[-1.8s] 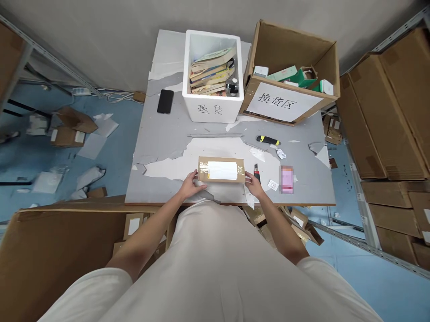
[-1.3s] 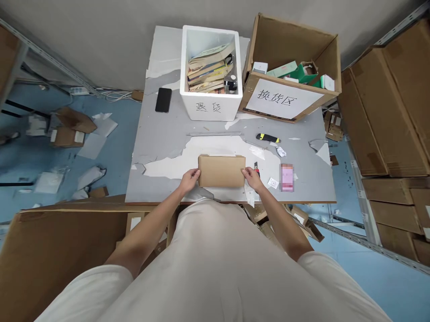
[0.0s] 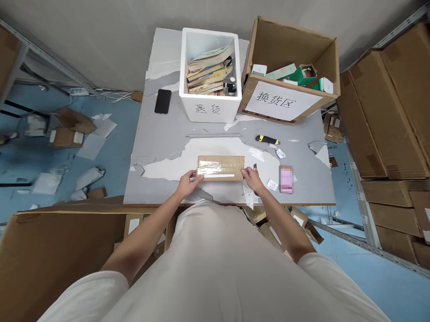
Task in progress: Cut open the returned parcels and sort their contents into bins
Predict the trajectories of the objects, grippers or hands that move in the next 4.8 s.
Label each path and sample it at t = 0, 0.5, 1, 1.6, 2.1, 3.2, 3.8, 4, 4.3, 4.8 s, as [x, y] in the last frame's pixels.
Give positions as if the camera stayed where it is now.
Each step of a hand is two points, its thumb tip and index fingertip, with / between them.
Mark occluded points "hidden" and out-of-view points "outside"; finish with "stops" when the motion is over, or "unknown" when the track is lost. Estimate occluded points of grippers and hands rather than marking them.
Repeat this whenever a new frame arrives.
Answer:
red and black utility knife: [255, 169] [256, 175] [241, 159] [212, 170] [213, 170] [265, 175] [256, 177] [256, 178] [256, 181] [253, 194]
left hand: [203, 178]/[200, 173] [203, 180]/[197, 170] [211, 188]/[219, 183] [209, 184]/[218, 181] [208, 183]/[218, 179] [215, 185]/[219, 171] [215, 187]/[215, 157] [215, 184]/[215, 157] stops
right hand: [242, 171]/[242, 175] [252, 184]/[257, 180] [244, 170]/[242, 158] [227, 174]/[212, 169] [230, 172]/[214, 167] [267, 183]/[266, 172] [256, 186]/[257, 176] [255, 188]/[255, 176] [258, 192]/[256, 181] [254, 204]/[252, 192]

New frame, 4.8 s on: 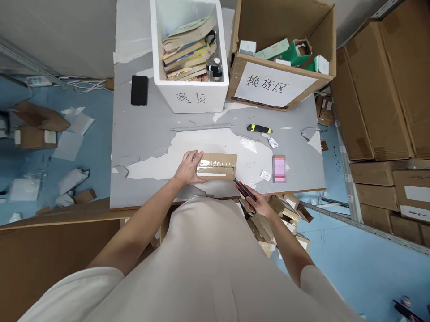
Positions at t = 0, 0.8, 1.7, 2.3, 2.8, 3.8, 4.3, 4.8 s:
red and black utility knife: [245, 191] [236, 140] [241, 174] [242, 150] [246, 167] [250, 174] [254, 182] [240, 165]
left hand: [206, 181]/[204, 152] [198, 174]/[198, 171] [207, 160]/[194, 139] [193, 174]/[185, 166] [206, 182]/[205, 151] [207, 179]/[206, 153] [208, 183]/[207, 153] [198, 179]/[190, 163]
right hand: [247, 198]/[245, 186] [235, 142]/[236, 142] [240, 176]/[240, 176] [241, 153]/[241, 152] [247, 173]/[249, 163] [251, 182]/[249, 169] [255, 189]/[252, 177] [234, 174]/[239, 169]

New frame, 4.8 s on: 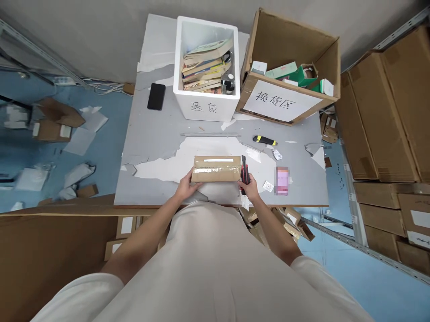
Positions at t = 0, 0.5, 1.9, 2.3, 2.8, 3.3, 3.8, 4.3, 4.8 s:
red and black utility knife: [245, 173] [243, 168] [229, 164] [209, 168] [209, 167] [211, 165] [251, 170] [257, 170] [250, 175]
left hand: [203, 183]/[196, 167] [195, 171]/[195, 171] [202, 182]/[203, 176] [203, 185]/[210, 179] [202, 184]/[210, 179] [203, 184]/[209, 178] [203, 184]/[209, 178] [206, 184]/[209, 177] [207, 182]/[205, 154]
right hand: [238, 182]/[243, 177] [241, 171]/[242, 173] [234, 173]/[230, 164] [221, 172]/[206, 166] [220, 171]/[205, 165] [222, 169]/[206, 164] [264, 172]/[244, 167] [265, 179]/[258, 169] [254, 181]/[252, 171]

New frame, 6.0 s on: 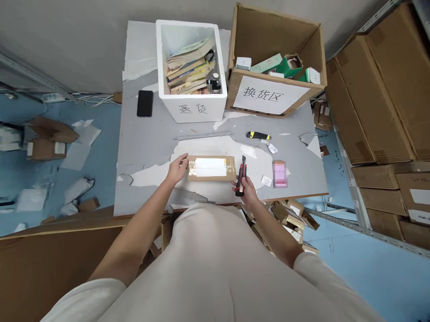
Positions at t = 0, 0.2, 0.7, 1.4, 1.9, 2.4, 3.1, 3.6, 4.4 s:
red and black utility knife: [241, 176] [242, 160] [232, 140] [238, 181] [239, 158] [243, 179] [246, 182] [245, 175] [244, 175]
left hand: [189, 160]/[188, 155] [189, 168]/[187, 166] [207, 189]/[202, 187] [205, 152]/[203, 146] [195, 177]/[185, 163] [205, 184]/[200, 156] stops
right hand: [242, 176]/[241, 176] [242, 160]/[242, 161] [232, 143]/[232, 141] [239, 182]/[239, 181] [239, 161]/[238, 158] [244, 183]/[245, 173] [250, 187]/[246, 177] [247, 178]/[246, 167] [246, 179]/[243, 169]

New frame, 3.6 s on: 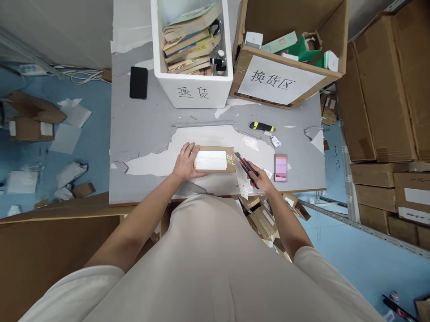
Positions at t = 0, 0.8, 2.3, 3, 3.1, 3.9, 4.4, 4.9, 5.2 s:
red and black utility knife: [247, 168] [246, 168] [244, 193] [249, 162] [249, 159] [246, 164] stops
left hand: [206, 174]/[200, 146] [205, 174]/[200, 146] [207, 177]/[203, 150] [201, 166]/[195, 148] [200, 168]/[192, 149] [203, 184]/[207, 171] [202, 185]/[207, 171] [201, 186]/[207, 171] [193, 180]/[193, 154]
right hand: [249, 171]/[248, 160] [248, 173]/[245, 162] [244, 195]/[242, 182] [251, 172]/[253, 162] [250, 170]/[253, 160] [212, 167]/[213, 150] [212, 160]/[207, 152] [213, 140]/[216, 137] [209, 162]/[205, 157]

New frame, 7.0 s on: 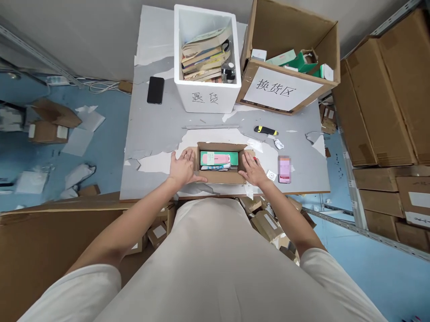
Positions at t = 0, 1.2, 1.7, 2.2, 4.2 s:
bunch of blue and white sachets: [215, 167] [221, 159] [217, 152] [218, 153] [161, 167]
left hand: [207, 176]/[197, 151] [215, 163]/[215, 160] [209, 160]/[214, 156] [212, 157]/[213, 158] [204, 177]/[204, 174]
right hand: [239, 171]/[242, 156] [227, 156]/[223, 154] unknown

